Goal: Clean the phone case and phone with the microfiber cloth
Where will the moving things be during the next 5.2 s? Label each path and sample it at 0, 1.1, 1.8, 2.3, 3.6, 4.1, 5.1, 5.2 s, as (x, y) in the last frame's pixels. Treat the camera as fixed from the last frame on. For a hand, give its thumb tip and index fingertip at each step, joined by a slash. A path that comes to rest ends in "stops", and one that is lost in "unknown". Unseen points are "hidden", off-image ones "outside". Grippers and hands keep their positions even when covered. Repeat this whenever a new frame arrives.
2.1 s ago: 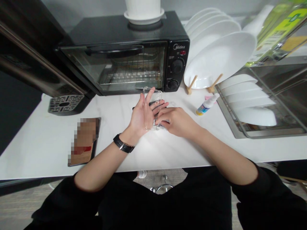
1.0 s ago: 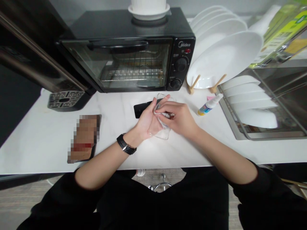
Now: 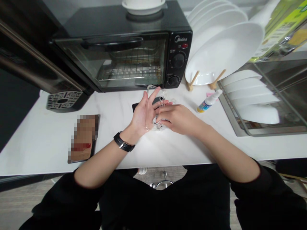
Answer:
clear phone case: (155, 108) (162, 117) (155, 108) (149, 105) (161, 116) (162, 122) (160, 117) (160, 116)
light grey microfiber cloth: (159, 123) (164, 113) (152, 127) (161, 124) (169, 105) (169, 108) (160, 118) (159, 118)
left hand: (146, 90)/(159, 88) (156, 98)/(171, 96) (144, 89)/(158, 86) (137, 85)/(152, 82) (156, 93)/(174, 97) (159, 98)/(175, 107) (157, 98)/(172, 98) (156, 97)/(170, 97)
right hand: (159, 122)/(157, 125) (159, 107)/(154, 109) (150, 132)/(148, 133) (158, 122)/(157, 125) (170, 97)/(165, 98) (168, 100)/(162, 100) (156, 114)/(154, 119) (154, 116)/(152, 120)

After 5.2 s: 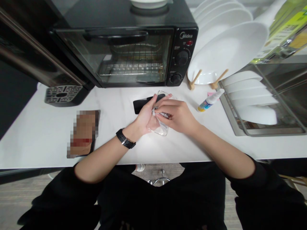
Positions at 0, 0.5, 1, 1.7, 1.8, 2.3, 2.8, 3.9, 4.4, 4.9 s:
clear phone case: (161, 114) (159, 110) (156, 106) (158, 107) (159, 108) (163, 114) (157, 105) (162, 116) (154, 114) (155, 116)
light grey microfiber cloth: (160, 116) (153, 126) (153, 124) (161, 114) (162, 111) (168, 107) (153, 120) (176, 97) (171, 96) (165, 99)
left hand: (157, 95)/(171, 95) (154, 92)/(168, 94) (146, 87)/(161, 87) (149, 90)/(164, 88) (151, 91)/(166, 89) (158, 93)/(174, 96) (147, 87)/(164, 86) (170, 103)/(176, 98) (165, 89)/(171, 98) (163, 96)/(166, 104)
right hand: (156, 113)/(154, 118) (150, 127)/(149, 131) (152, 126)/(150, 129) (158, 110)/(157, 113) (159, 107)/(159, 110) (165, 99)/(162, 101) (151, 124)/(150, 124) (180, 90)/(175, 89) (174, 93)/(170, 91) (166, 99)/(161, 97)

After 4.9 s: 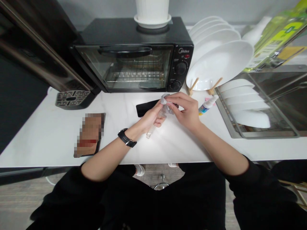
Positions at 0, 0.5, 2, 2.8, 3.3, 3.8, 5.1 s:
light grey microfiber cloth: (166, 103) (147, 129) (146, 130) (165, 103) (146, 129) (169, 100) (162, 112)
left hand: (164, 101)/(166, 108) (164, 99)/(172, 101) (165, 100)/(172, 101) (165, 101)/(167, 107) (165, 97)/(170, 99) (168, 98)/(170, 107) (167, 101)/(170, 102)
right hand: (167, 104)/(162, 102) (150, 136)/(145, 134) (150, 136)/(144, 136) (168, 105)/(161, 102) (150, 138)/(144, 136) (172, 99)/(167, 97) (164, 117)/(160, 113)

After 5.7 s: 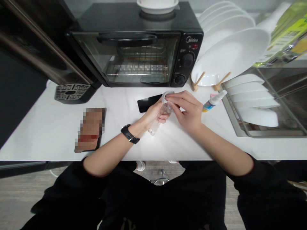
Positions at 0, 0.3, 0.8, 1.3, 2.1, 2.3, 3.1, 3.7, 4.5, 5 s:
light grey microfiber cloth: (167, 101) (161, 108) (150, 124) (160, 108) (159, 108) (151, 122) (158, 110) (169, 97) (158, 109) (149, 124)
left hand: (169, 100)/(168, 105) (170, 102)/(171, 99) (169, 96)/(176, 97) unknown
right hand: (169, 104)/(163, 100) (163, 113)/(156, 109) (154, 130)/(147, 128) (162, 115)/(156, 109) (162, 114)/(156, 110) (155, 127)/(148, 125) (161, 117)/(154, 112) (172, 100)/(165, 95) (160, 116)/(154, 112) (153, 132)/(145, 131)

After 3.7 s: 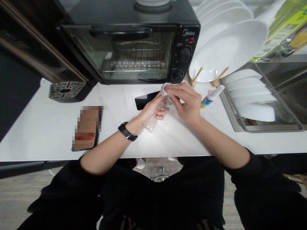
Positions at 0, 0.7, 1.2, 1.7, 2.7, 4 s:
light grey microfiber cloth: (166, 93) (155, 106) (146, 121) (155, 106) (161, 99) (159, 103)
left hand: (167, 93)/(166, 99) (165, 96)/(168, 91) (165, 89)/(171, 91) (166, 99)/(167, 93) (166, 97)/(165, 100) (166, 97)/(168, 94)
right hand: (169, 96)/(162, 91) (158, 112)/(151, 109) (150, 129)/(142, 128) (160, 114)/(152, 111) (163, 105)/(157, 100) (162, 109)/(155, 104)

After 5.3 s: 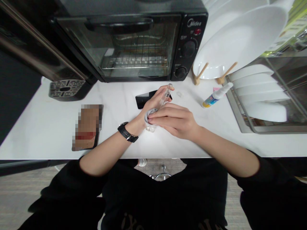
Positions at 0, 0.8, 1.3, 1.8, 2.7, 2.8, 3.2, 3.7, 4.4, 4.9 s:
clear phone case: (160, 108) (160, 111) (160, 112) (160, 109) (169, 115) (170, 116) (171, 99) (168, 96) (172, 96) (169, 99)
light grey microfiber cloth: (150, 118) (163, 100) (169, 93) (158, 107) (162, 108) (180, 98) (181, 91) (176, 95) (190, 81) (169, 97)
left hand: (167, 97)/(175, 90) (170, 96)/(168, 98) (170, 92)/(170, 99) (170, 97)/(172, 91) unknown
right hand: (155, 126)/(146, 125) (166, 105)/(159, 101) (171, 95)/(166, 92) (162, 113)/(154, 108) (166, 116)/(160, 111) (180, 101)/(177, 94) (176, 91)/(171, 86) (174, 92)/(174, 85) (193, 84)/(190, 78) (177, 106)/(168, 101)

